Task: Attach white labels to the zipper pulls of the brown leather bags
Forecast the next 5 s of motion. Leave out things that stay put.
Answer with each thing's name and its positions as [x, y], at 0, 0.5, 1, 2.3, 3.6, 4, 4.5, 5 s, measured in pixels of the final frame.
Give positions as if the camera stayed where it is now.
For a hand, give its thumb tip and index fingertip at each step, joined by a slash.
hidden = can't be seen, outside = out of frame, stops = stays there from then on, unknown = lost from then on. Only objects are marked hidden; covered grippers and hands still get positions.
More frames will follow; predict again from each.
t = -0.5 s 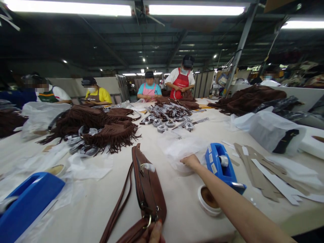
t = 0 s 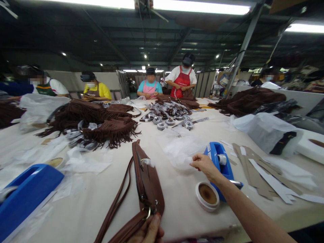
brown leather bag with strap: hidden [148, 185] [147, 182] [148, 184] [144, 180] stops
small white label: [190, 161] [185, 179] [165, 215] [166, 227] [165, 216] [165, 214] [162, 209] [163, 221]
right hand: [189, 160]/[190, 161] [191, 179]/[188, 180] [167, 225]/[163, 217] [164, 231]/[172, 239] [166, 215]/[172, 226] [165, 215]/[172, 225] [165, 210]/[165, 220] [155, 214]/[162, 229]

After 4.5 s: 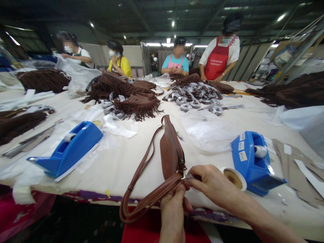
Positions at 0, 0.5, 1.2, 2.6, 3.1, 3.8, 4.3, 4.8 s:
small white label: [188, 178] [189, 187] [187, 184] [189, 187] stops
left hand: [184, 183]/[188, 185] [188, 186]/[192, 187] [190, 185]/[189, 189] [186, 181]/[184, 200] [189, 181]/[184, 185] [189, 182]/[185, 181] stops
right hand: [191, 180]/[190, 187] [182, 180]/[188, 192] [185, 177]/[186, 185] [188, 176]/[190, 183] [194, 186]/[195, 188] [196, 189]/[188, 183] [200, 192]/[193, 183] [191, 186]/[191, 185]

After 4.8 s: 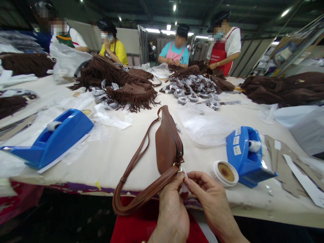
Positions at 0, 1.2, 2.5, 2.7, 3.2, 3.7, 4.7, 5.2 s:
piece of clear tape: hidden hidden hidden hidden hidden hidden [271, 166] [286, 179]
left hand: [183, 173]/[179, 172] [182, 175]/[176, 174] [184, 174]/[185, 179] [180, 172]/[183, 184] [182, 180]/[188, 177] [182, 176]/[180, 175] unknown
right hand: [186, 179]/[185, 178] [187, 188]/[179, 178] [198, 187]/[191, 181] [179, 171]/[178, 178] [178, 171]/[181, 179] [178, 171]/[181, 178] [272, 160]/[265, 163] [281, 169]/[278, 169]

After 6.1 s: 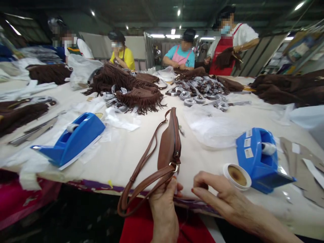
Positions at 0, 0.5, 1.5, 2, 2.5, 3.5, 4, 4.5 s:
small white label: [176, 182] [176, 182] [178, 182] [175, 189] [175, 186] stops
left hand: [177, 177]/[174, 178] [174, 176]/[174, 174] [178, 177]/[176, 177] [182, 179]/[177, 176] [180, 177]/[176, 176] [181, 182]/[178, 180] [184, 181]/[180, 184] [182, 180]/[181, 188]
right hand: [197, 187]/[200, 197] [178, 172]/[180, 177] [177, 172]/[176, 175] [176, 173]/[176, 176] [177, 173]/[176, 175] [174, 176]/[179, 176] [173, 176]/[179, 178] [178, 176]/[177, 183]

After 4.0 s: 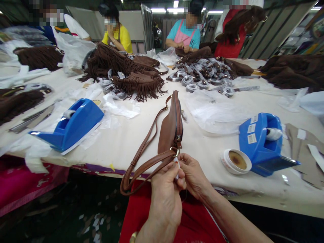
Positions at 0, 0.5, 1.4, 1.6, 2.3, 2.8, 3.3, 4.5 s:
brown leather bag with strap: [171, 125] [170, 125] [170, 125] [170, 125] [171, 125] [171, 125] [170, 125] [160, 127]
small white label: [177, 167] [176, 167] [176, 163] [176, 162] [176, 161] [175, 167] [176, 166] [139, 149]
left hand: [183, 164]/[179, 167] [181, 163]/[180, 170] [175, 166]/[174, 159] [174, 166]/[175, 158] [176, 163]/[174, 160] [177, 166]/[174, 163] [176, 166]/[172, 164] [139, 149]/[136, 149]
right hand: [172, 160]/[178, 162] [177, 160]/[177, 166] [178, 162]/[178, 168] [180, 162]/[176, 162] [182, 160]/[180, 164] [177, 158]/[178, 163] [173, 164]/[175, 165] [157, 159]/[152, 161]

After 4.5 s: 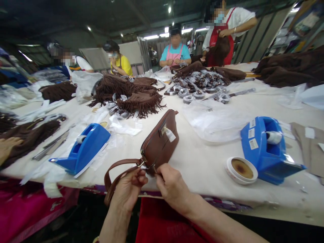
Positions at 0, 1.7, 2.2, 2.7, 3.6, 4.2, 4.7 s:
brown leather bag with strap: [160, 143] hidden hidden [154, 145] [156, 142] stops
small white label: [142, 166] hidden hidden hidden [134, 172] stops
small white label: hidden hidden [222, 134] [220, 142] [159, 172] [159, 179] [155, 175]
right hand: [160, 175]/[155, 178] [207, 135]/[207, 132] [221, 134]/[224, 134] [223, 141]/[227, 145] [161, 175]/[157, 177] [159, 182]/[166, 183] [154, 177]/[160, 180]

